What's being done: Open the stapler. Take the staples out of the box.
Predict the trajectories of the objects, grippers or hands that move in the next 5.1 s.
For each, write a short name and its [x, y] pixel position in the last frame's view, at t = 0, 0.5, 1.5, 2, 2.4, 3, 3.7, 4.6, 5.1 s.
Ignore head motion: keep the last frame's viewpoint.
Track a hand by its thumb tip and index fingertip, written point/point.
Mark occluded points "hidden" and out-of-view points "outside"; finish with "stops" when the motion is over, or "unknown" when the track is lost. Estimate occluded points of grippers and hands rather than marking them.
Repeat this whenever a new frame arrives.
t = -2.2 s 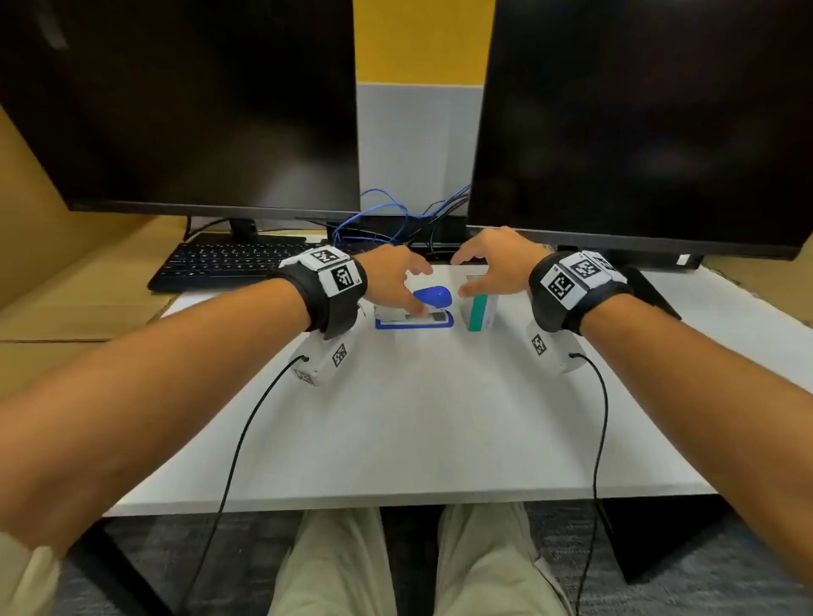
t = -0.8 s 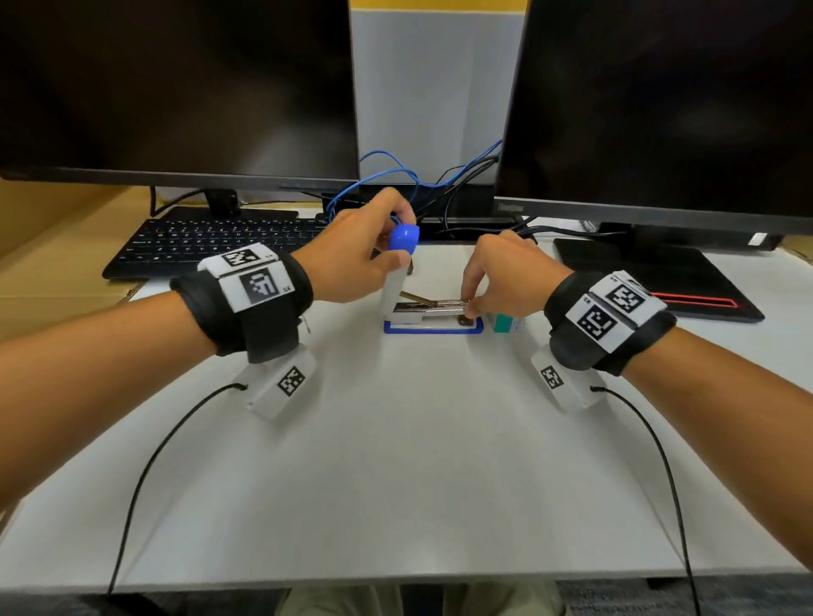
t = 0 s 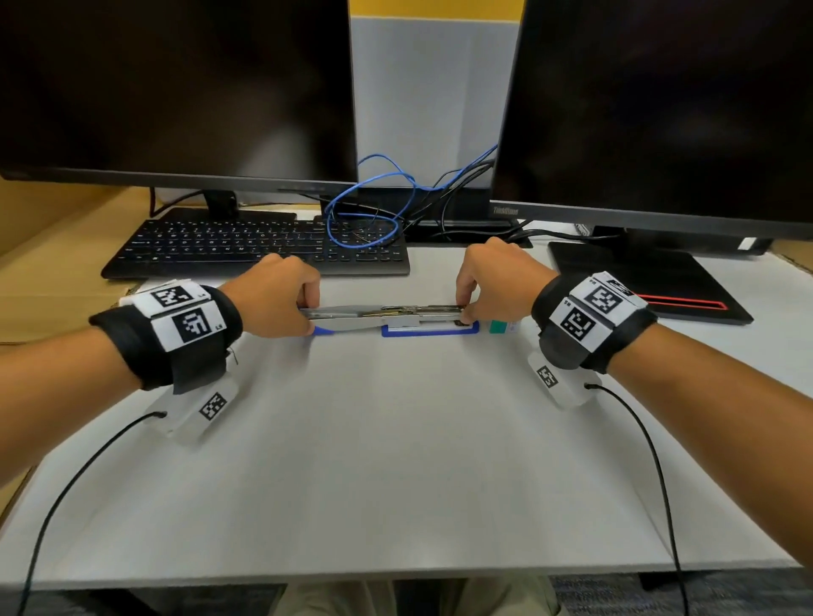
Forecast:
blue and white stapler: [404, 319] [401, 317] [466, 326] stops
left hand: [314, 331]/[309, 315] [324, 328]/[316, 309] [501, 308]/[517, 280] [511, 307]/[514, 297] [512, 314]/[488, 284] [510, 316]/[486, 286] [507, 316]/[482, 289] [492, 269]/[496, 270] [491, 247]/[493, 255]
right hand: [455, 315]/[459, 307] [467, 317]/[460, 293] [541, 309]/[537, 311] [519, 279]/[523, 307] [504, 303]/[502, 307] [509, 301]/[494, 308] [507, 305]/[496, 309] [504, 267]/[502, 263] [519, 312]/[520, 263]

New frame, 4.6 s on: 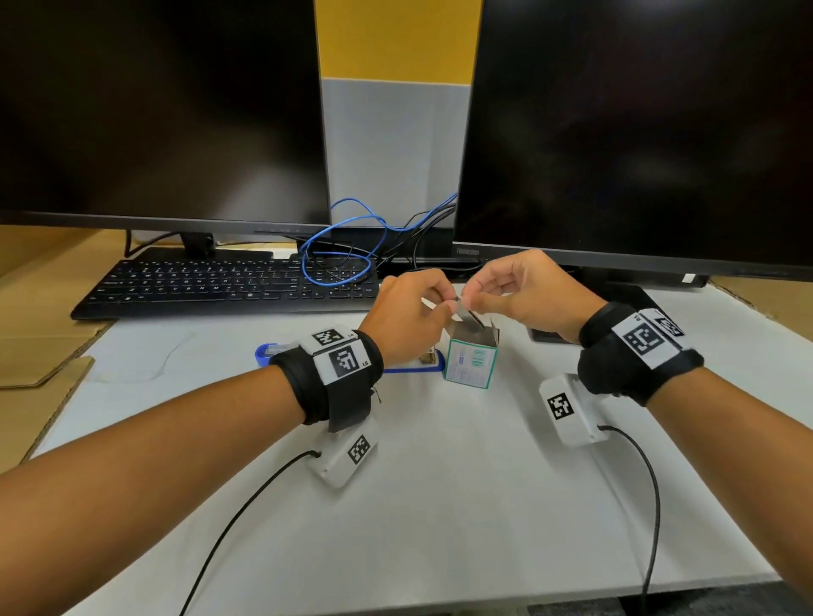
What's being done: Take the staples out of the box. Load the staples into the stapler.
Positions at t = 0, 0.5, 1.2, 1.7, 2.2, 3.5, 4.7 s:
white and teal staple box: [471, 358] [467, 363] [481, 330] [478, 337] stops
silver strip of staples: [470, 314] [473, 304] [434, 304] [433, 304] [424, 301] [418, 330] hidden
left hand: [454, 306]/[457, 307] [450, 287]/[453, 294] [413, 289]/[418, 294] [417, 293]/[422, 297] [423, 295]/[422, 287] [387, 321]/[345, 350] [404, 354]/[394, 298]
right hand: [464, 304]/[463, 300] [478, 347]/[479, 300] [496, 318]/[476, 309] [441, 309]/[437, 292] [419, 323]/[422, 293] [422, 337]/[419, 324] [406, 342]/[406, 318]

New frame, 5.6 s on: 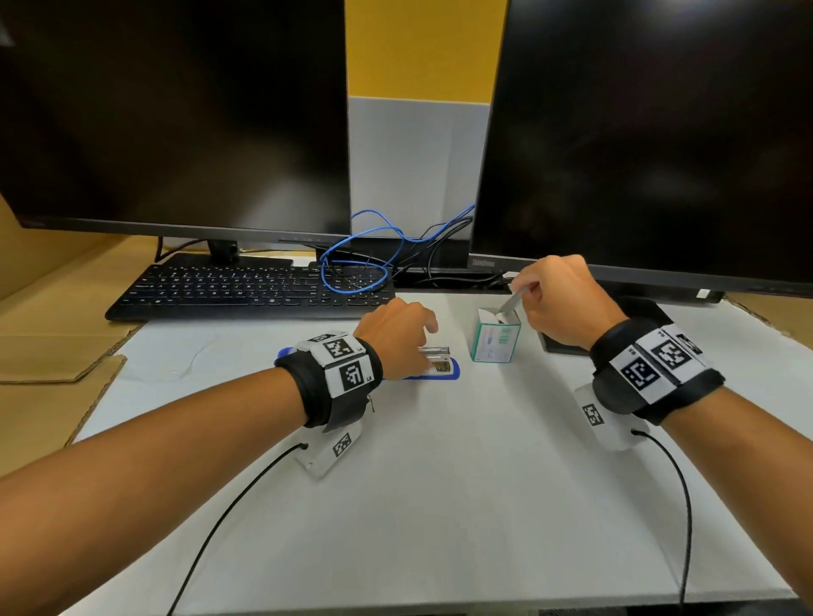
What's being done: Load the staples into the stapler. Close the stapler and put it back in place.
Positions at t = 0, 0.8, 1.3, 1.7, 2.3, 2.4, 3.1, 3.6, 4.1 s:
blue and white stapler: [431, 366] [431, 366] [431, 366] [431, 366] [371, 367] [370, 367] [390, 361] [416, 368] [409, 352]
white and teal staple box: [495, 338] [494, 340] [494, 338] [497, 330] [502, 320] [502, 320] hidden hidden [488, 339]
left hand: [430, 359]/[433, 328] [480, 334]/[480, 311] [476, 327]/[485, 311] [400, 360]/[394, 329] [329, 372]/[324, 364] [328, 365]/[325, 357] [401, 334]/[395, 297] [432, 363]/[435, 339] [426, 349]/[425, 326]
right hand: [530, 290]/[515, 294] [505, 311]/[508, 318] [516, 297]/[504, 294] [440, 337]/[434, 323] [430, 349]/[425, 350] [429, 351]/[424, 351] [436, 358]/[430, 343] [456, 365]/[456, 337] [485, 341]/[482, 306]

